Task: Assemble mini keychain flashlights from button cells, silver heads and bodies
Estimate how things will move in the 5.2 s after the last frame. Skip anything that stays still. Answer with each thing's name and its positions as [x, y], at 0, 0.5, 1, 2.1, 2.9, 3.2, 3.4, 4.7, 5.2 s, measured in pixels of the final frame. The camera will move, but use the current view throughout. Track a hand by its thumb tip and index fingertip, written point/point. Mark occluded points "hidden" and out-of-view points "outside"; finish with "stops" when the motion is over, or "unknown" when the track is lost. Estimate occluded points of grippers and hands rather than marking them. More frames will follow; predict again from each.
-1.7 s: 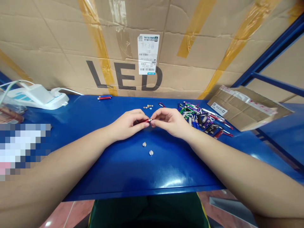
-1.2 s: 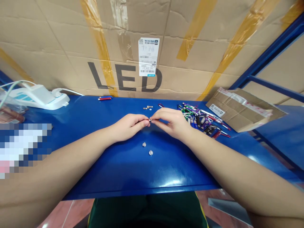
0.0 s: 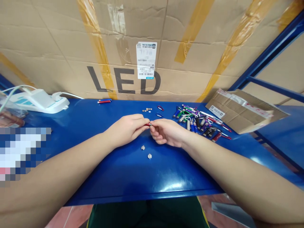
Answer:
red flashlight body: [147, 125] [147, 124] [147, 123] [143, 119] [143, 119] [144, 119] stops
silver flashlight cap: [151, 124] [150, 123] [150, 123] [146, 118] [146, 118] [146, 119] stops
red carabiner clip: [161, 108] [161, 108] [161, 108] [159, 112] [150, 116] [150, 116] [150, 116] [150, 119] [151, 120]
left hand: [148, 126]/[150, 127] [148, 126]/[148, 129] [148, 124]/[148, 125] [146, 120]/[146, 121] [147, 120]/[147, 123] [147, 120]/[147, 124] [148, 121]/[147, 124] [147, 121]/[150, 119] [148, 118]/[149, 121]
right hand: [150, 123]/[154, 129] [151, 123]/[153, 130] [153, 117]/[154, 125] [158, 114]/[160, 112] [151, 121]/[148, 110] [151, 121]/[149, 114] [151, 121]/[149, 115] [155, 118]/[149, 118] [154, 120]/[149, 118]

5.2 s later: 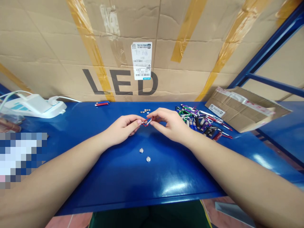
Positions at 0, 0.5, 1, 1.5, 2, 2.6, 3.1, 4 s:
red flashlight body: [143, 124] [143, 124] [144, 125] [166, 110] [173, 111] [172, 112] hidden hidden
silver flashlight cap: [144, 123] [145, 123] [146, 124] [170, 105] [177, 108] hidden hidden hidden
red carabiner clip: [148, 122] [148, 121] [152, 121] [174, 102] [181, 105] hidden hidden hidden
blue flashlight body: [102, 103] [102, 103] [102, 103] [102, 103] [102, 103] [102, 103] [102, 103] [114, 108]
red flashlight body: [102, 104] [102, 104] [102, 104] [102, 104] [102, 104] [102, 104] [102, 104] [114, 110]
left hand: [145, 120]/[146, 123] [146, 122]/[147, 125] [147, 125]/[147, 124] [145, 128]/[145, 124] [145, 130]/[146, 127] [146, 131]/[146, 130] [137, 122]/[138, 120] [114, 113]/[116, 107]
right hand: [151, 122]/[147, 120] [151, 122]/[148, 123] [155, 119]/[157, 118] [174, 98]/[179, 96] [182, 104]/[181, 102] [177, 108]/[172, 107] [161, 122]/[159, 122] [163, 123]/[161, 124]

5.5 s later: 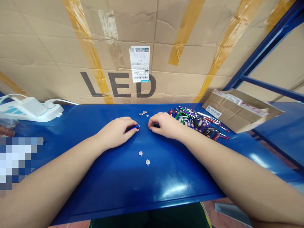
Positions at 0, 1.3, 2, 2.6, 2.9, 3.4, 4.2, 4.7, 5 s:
blue flashlight body: [134, 127] [140, 127] [137, 126] [130, 120] [129, 121] [130, 121] [131, 124] [133, 125] [135, 127]
left hand: [139, 128]/[139, 129] [143, 130]/[145, 129] [141, 127]/[143, 128] [136, 123]/[138, 121] [136, 123]/[138, 121] [136, 124]/[138, 122] [136, 126]/[138, 124] [136, 129]/[140, 126] [139, 131]/[142, 128]
right hand: [153, 128]/[150, 130] [146, 129]/[150, 133] [146, 131]/[142, 130] [146, 120]/[144, 110] [147, 120]/[144, 113] [146, 124]/[143, 120] [150, 141]/[145, 143] [150, 138]/[149, 141] [146, 130]/[146, 132]

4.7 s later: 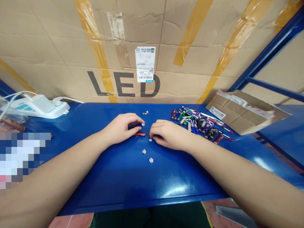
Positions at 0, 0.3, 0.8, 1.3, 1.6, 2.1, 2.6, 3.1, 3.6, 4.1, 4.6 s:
blue flashlight body: [139, 124] [141, 125] [143, 128] [143, 128] [142, 127] [140, 123] [139, 123] [140, 125] [143, 128] stops
silver button cell: [150, 140] [150, 140] [150, 140] [150, 140] [150, 140] [151, 141] [169, 174] [161, 159] [153, 144] [145, 130] [144, 126]
left hand: [141, 127]/[144, 124] [143, 129]/[146, 127] [147, 134]/[150, 132] [147, 133]/[150, 131] [144, 131]/[149, 126] [143, 127]/[141, 125] [140, 127]/[139, 125] [142, 129]/[141, 126] [144, 134]/[145, 128] [146, 133]/[146, 129] [146, 133]/[147, 131]
right hand: [154, 137]/[153, 140] [151, 128]/[151, 130] [151, 133]/[150, 133] [153, 132]/[152, 132] [155, 138]/[152, 137] [158, 145]/[154, 145] [173, 205]/[168, 173] [185, 207]/[181, 213] [151, 130]/[152, 133] [147, 131]/[147, 133] [149, 133]/[146, 132]

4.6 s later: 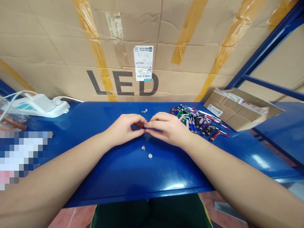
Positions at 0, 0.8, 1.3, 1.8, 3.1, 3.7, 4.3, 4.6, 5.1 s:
blue flashlight body: [142, 125] [137, 118] [135, 118] [136, 120] [139, 119] [138, 120] [143, 121] stops
silver flashlight cap: [143, 148] [143, 148] [143, 148] [143, 148] [143, 148] [143, 148] [147, 120] [147, 121] [148, 122]
silver button cell: [142, 122] [140, 118] [137, 119] [140, 120] hidden hidden hidden hidden hidden
left hand: [145, 130]/[146, 128] [140, 121]/[145, 119] [137, 120]/[142, 119] [140, 122]/[145, 121] [141, 123]/[141, 120] [141, 124]/[140, 119] [147, 125]/[147, 121] [146, 123]/[148, 121] [148, 122]/[147, 125]
right hand: [147, 129]/[145, 129] [156, 113]/[151, 109] [151, 118]/[148, 120] [151, 115]/[154, 115] [161, 130]/[155, 128] [145, 149]/[142, 151] [150, 120]/[149, 122] [149, 121]/[148, 124] [148, 122]/[151, 124]

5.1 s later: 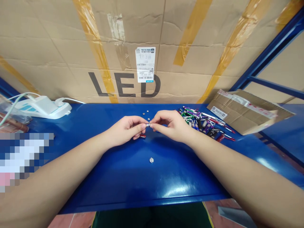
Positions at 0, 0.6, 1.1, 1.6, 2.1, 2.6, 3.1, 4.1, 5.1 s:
blue carabiner clip: hidden hidden hidden hidden [160, 130] [157, 121] [149, 117] [153, 122] hidden
blue flashlight body: [145, 125] [144, 123] [144, 124] [146, 123] [141, 117] [141, 118] [142, 122] [141, 125] [170, 121]
silver flashlight cap: [149, 125] [149, 123] [149, 124] [149, 123] [144, 115] [144, 118] [145, 120] [148, 122] hidden
left hand: [149, 125]/[149, 128] [145, 124]/[147, 123] [145, 126]/[149, 124] [145, 126]/[150, 123] [140, 118]/[145, 114] [144, 119]/[145, 117] [147, 125]/[145, 116] [148, 127]/[147, 123] [141, 138]/[143, 132]
right hand: [149, 125]/[152, 127] [144, 124]/[149, 126] [148, 122]/[153, 131] [147, 120]/[158, 127] [163, 129]/[160, 125] [159, 124]/[158, 123] [150, 121]/[148, 113] [153, 120]/[152, 116] [174, 112]/[172, 111]

